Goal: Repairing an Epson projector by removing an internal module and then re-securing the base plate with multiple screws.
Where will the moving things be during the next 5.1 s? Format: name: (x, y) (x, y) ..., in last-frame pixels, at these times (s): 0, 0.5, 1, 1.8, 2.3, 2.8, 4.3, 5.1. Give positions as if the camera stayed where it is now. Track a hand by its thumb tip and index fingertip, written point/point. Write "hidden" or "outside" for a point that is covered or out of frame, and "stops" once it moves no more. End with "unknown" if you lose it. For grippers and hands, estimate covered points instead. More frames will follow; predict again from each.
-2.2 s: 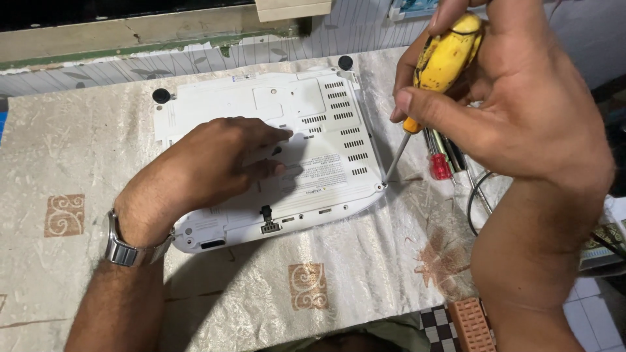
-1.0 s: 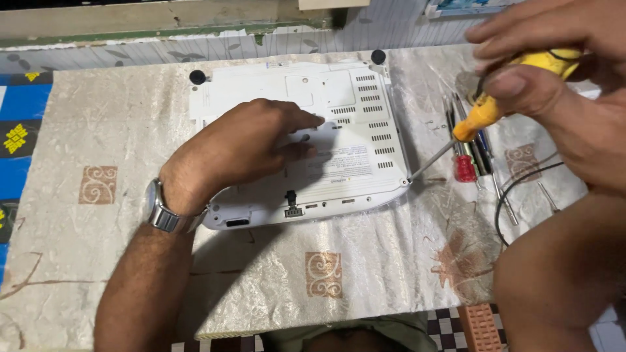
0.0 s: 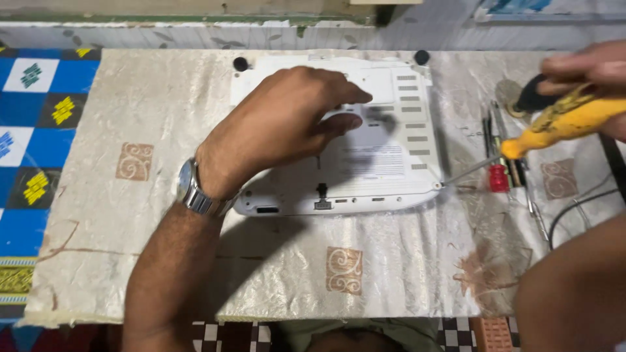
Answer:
yellow-handled screwdriver: (549, 127) (548, 134) (558, 110) (529, 107) (546, 123) (573, 104) (562, 82) (521, 72)
left hand: (356, 123)/(368, 99) (484, 183)/(487, 171) (502, 165)/(480, 159) (492, 174)/(468, 156) (463, 185)/(455, 165) (447, 180)/(453, 169) (440, 128)/(457, 120) (432, 123)/(443, 125)

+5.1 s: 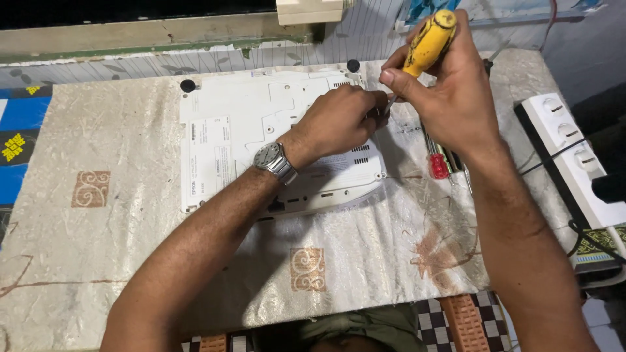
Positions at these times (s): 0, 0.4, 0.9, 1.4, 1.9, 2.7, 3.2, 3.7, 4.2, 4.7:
yellow-handled screwdriver: (415, 65) (408, 67) (405, 71) (410, 76) (404, 74) (411, 69) (459, 38) (493, 25) (461, 29) (295, 49)
left hand: (367, 120)/(377, 120) (372, 119)/(376, 119) (368, 119)/(385, 118) (389, 115)/(375, 116) (395, 112)/(377, 109) (370, 121)/(377, 107) (368, 117)/(387, 107) (402, 106)/(408, 107) (390, 108)/(395, 106) (295, 123)/(294, 121)
right hand: (383, 71)/(414, 42) (387, 57)/(430, 1) (401, 60)/(408, 20) (410, 30)/(415, 16) (380, 99)/(393, 83) (386, 103)/(397, 62) (423, 73)/(439, 26) (463, 55)/(484, 26) (432, 50)/(460, 23) (274, 68)/(291, 14)

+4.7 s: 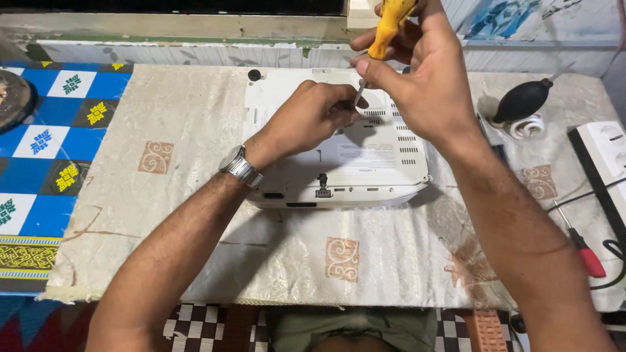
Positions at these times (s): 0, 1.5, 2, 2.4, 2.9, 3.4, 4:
yellow-handled screwdriver: (380, 43) (352, 82) (348, 82) (350, 86) (346, 87) (352, 86) (355, 84)
left hand: (356, 115)/(355, 113) (352, 126)/(349, 121) (350, 125)/(351, 115) (350, 118)/(347, 118) (351, 118)/(342, 113) (355, 119)/(356, 107) (358, 123)/(337, 116)
right hand: (356, 59)/(384, 11) (335, 70)/(342, 39) (335, 66)/(338, 17) (353, 69)/(333, 27) (344, 63)/(328, 34) (348, 50)/(349, 24) (340, 109)/(353, 86)

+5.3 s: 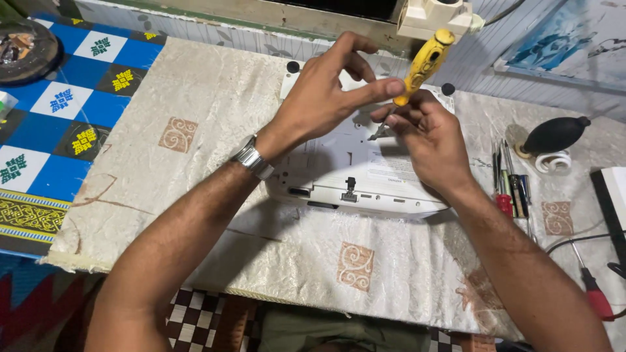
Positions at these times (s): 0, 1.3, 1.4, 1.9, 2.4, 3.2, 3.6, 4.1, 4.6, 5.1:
yellow-handled screwdriver: (409, 87) (596, 70) (604, 64) (622, 39) (553, 40) outside outside (286, 15) (269, 27) (258, 30)
left hand: (395, 85)/(378, 56) (499, 143)/(495, 147) (501, 147)/(494, 150) (439, 150)/(456, 152) (290, 60)/(282, 46) (269, 57)/(296, 68) (265, 58)/(285, 78) (276, 69)/(285, 79) (277, 79)/(284, 80) (278, 83)/(280, 77)
right hand: (391, 119)/(389, 101) outside outside (614, 37)/(603, 33) (528, 55)/(561, 22) (414, 2)/outside (298, 13)/(308, 1) (270, 33)/(287, 25) (261, 49)/(259, 36) (243, 3)/outside

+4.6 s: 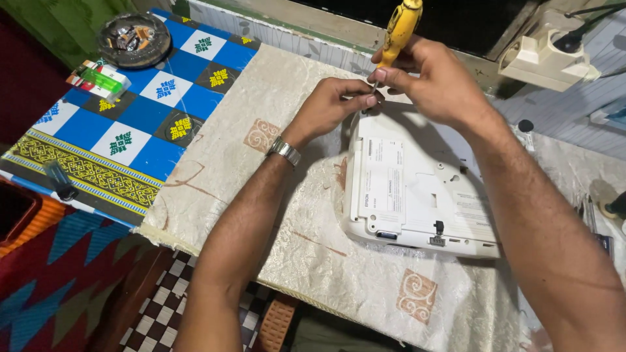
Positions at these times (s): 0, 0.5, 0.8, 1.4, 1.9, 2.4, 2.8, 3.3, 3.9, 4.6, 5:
yellow-handled screwdriver: (389, 54) (388, 58) (392, 59) (395, 53) (383, 58) (389, 60) (382, 54) (393, 47) (444, 25) hidden hidden
left hand: (378, 101)/(380, 102) (376, 104)/(377, 98) (377, 104)/(378, 97) (380, 94)/(387, 79) (383, 100)/(367, 98) (371, 108)/(369, 98) (372, 105)/(374, 95) (363, 89)/(365, 90) (378, 104)/(381, 93) (499, 149)/(508, 139) (560, 208)/(561, 207)
right hand: (377, 74)/(375, 60) (384, 33)/(388, 18) (380, 22)/(401, 35) (414, 13)/outside (361, 87)/(370, 78) (368, 91)/(371, 81) (377, 86)/(373, 68) (381, 77)/(386, 51) (422, 50)/(436, 16) unknown

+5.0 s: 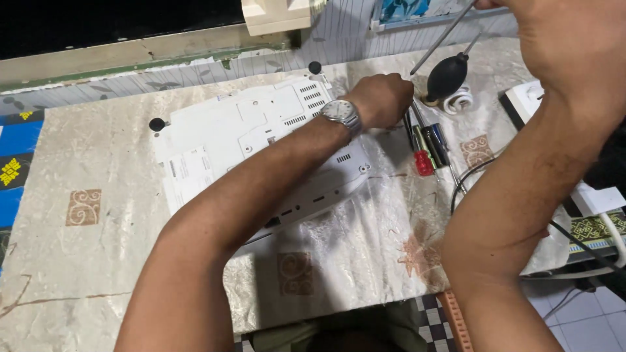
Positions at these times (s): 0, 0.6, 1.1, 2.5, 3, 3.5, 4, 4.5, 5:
yellow-handled screwdriver: hidden (398, 13) (199, 12) (101, 38) (90, 43) (79, 49) (65, 52) (53, 49) (91, 44)
left hand: (395, 117)/(397, 116) (337, 95)/(342, 100) (161, 105)/(174, 100) (161, 117)/(172, 112) (161, 117)/(171, 116) (134, 106)/(154, 95) (143, 97)/(148, 97) (156, 92)/(139, 110) (155, 101)/(146, 88)

